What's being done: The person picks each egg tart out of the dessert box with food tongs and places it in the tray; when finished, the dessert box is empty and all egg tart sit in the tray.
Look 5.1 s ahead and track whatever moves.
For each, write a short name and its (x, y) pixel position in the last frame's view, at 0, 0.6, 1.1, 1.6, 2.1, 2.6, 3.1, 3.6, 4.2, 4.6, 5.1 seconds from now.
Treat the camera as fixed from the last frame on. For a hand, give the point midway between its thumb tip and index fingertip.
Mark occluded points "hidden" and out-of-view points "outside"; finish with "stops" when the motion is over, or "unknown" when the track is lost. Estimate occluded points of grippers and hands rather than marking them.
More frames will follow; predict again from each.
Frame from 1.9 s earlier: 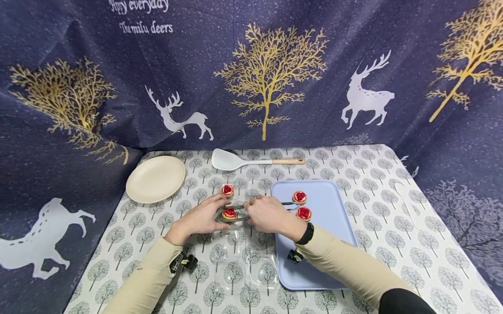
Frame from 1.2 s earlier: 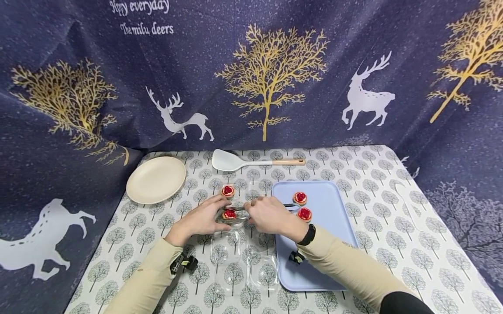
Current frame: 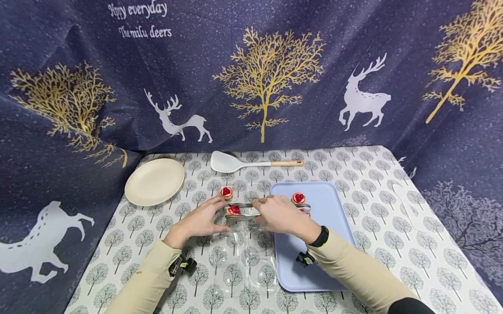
metal food tongs: (261, 210) (275, 202) (289, 198) (303, 196) (317, 194) (327, 196) (336, 198) (344, 203) (347, 205) stops
egg tart with red topping: (233, 210) (246, 201) (261, 192) (274, 188) (287, 185) (297, 183) (306, 184) (315, 188) (317, 192) stops
right hand: (253, 213) (265, 205) (280, 200) (293, 196) (306, 195) (316, 193) (325, 196) (334, 198) (337, 202) stops

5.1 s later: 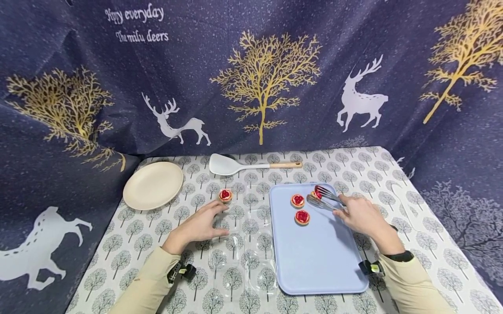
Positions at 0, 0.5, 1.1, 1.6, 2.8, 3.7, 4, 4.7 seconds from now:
metal food tongs: (346, 208) (344, 207) (338, 203) (321, 194) (277, 186) (253, 187) (253, 189) (251, 191)
left hand: (227, 220) (227, 220) (227, 220) (226, 218) (222, 198) (222, 191) stops
right hand: (336, 204) (335, 204) (328, 199) (310, 192) (268, 186) (245, 188) (244, 191) (243, 195)

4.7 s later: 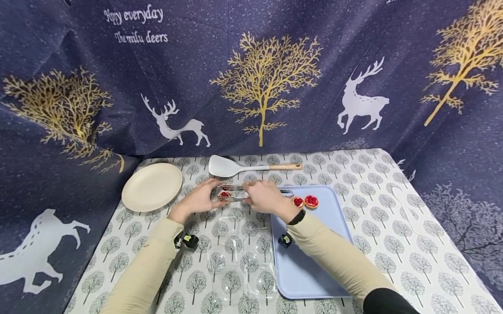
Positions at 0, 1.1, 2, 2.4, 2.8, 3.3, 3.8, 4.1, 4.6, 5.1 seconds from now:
metal food tongs: (251, 193) (248, 193) (245, 192) (245, 192) (246, 193) (247, 193) (250, 192) (255, 192) (263, 190) (276, 191)
egg tart with red topping: (224, 196) (224, 196) (223, 195) (223, 195) (224, 194) (225, 193) (227, 193) (231, 190) (240, 187) (251, 187)
right hand: (243, 197) (240, 199) (241, 201) (241, 201) (241, 201) (242, 201) (243, 200) (249, 199) (257, 198) (266, 195)

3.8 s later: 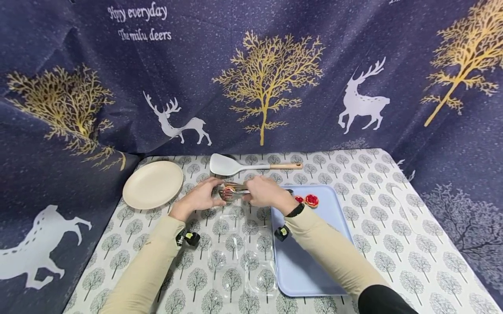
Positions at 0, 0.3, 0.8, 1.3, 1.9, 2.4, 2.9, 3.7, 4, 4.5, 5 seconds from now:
metal food tongs: (251, 191) (256, 190) (265, 189) (278, 190) (292, 197) (308, 203) (321, 205) (337, 216) (343, 220) (351, 225) (354, 229)
egg tart with red topping: (228, 191) (232, 189) (241, 186) (252, 185) (267, 191) (281, 195) (293, 196) (308, 205) (314, 208) (320, 212) (322, 216)
right hand: (245, 199) (250, 198) (258, 197) (267, 194) (286, 204) (299, 208) (312, 204) (330, 214) (336, 218) (341, 220) (344, 224)

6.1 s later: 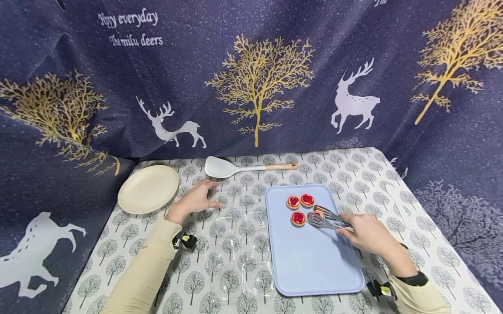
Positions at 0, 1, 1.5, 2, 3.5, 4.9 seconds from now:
metal food tongs: (347, 227) (350, 222) (354, 216) (358, 213) (362, 213) (364, 218)
right hand: (338, 223) (342, 216) (346, 209) (351, 204) (353, 212) (357, 211)

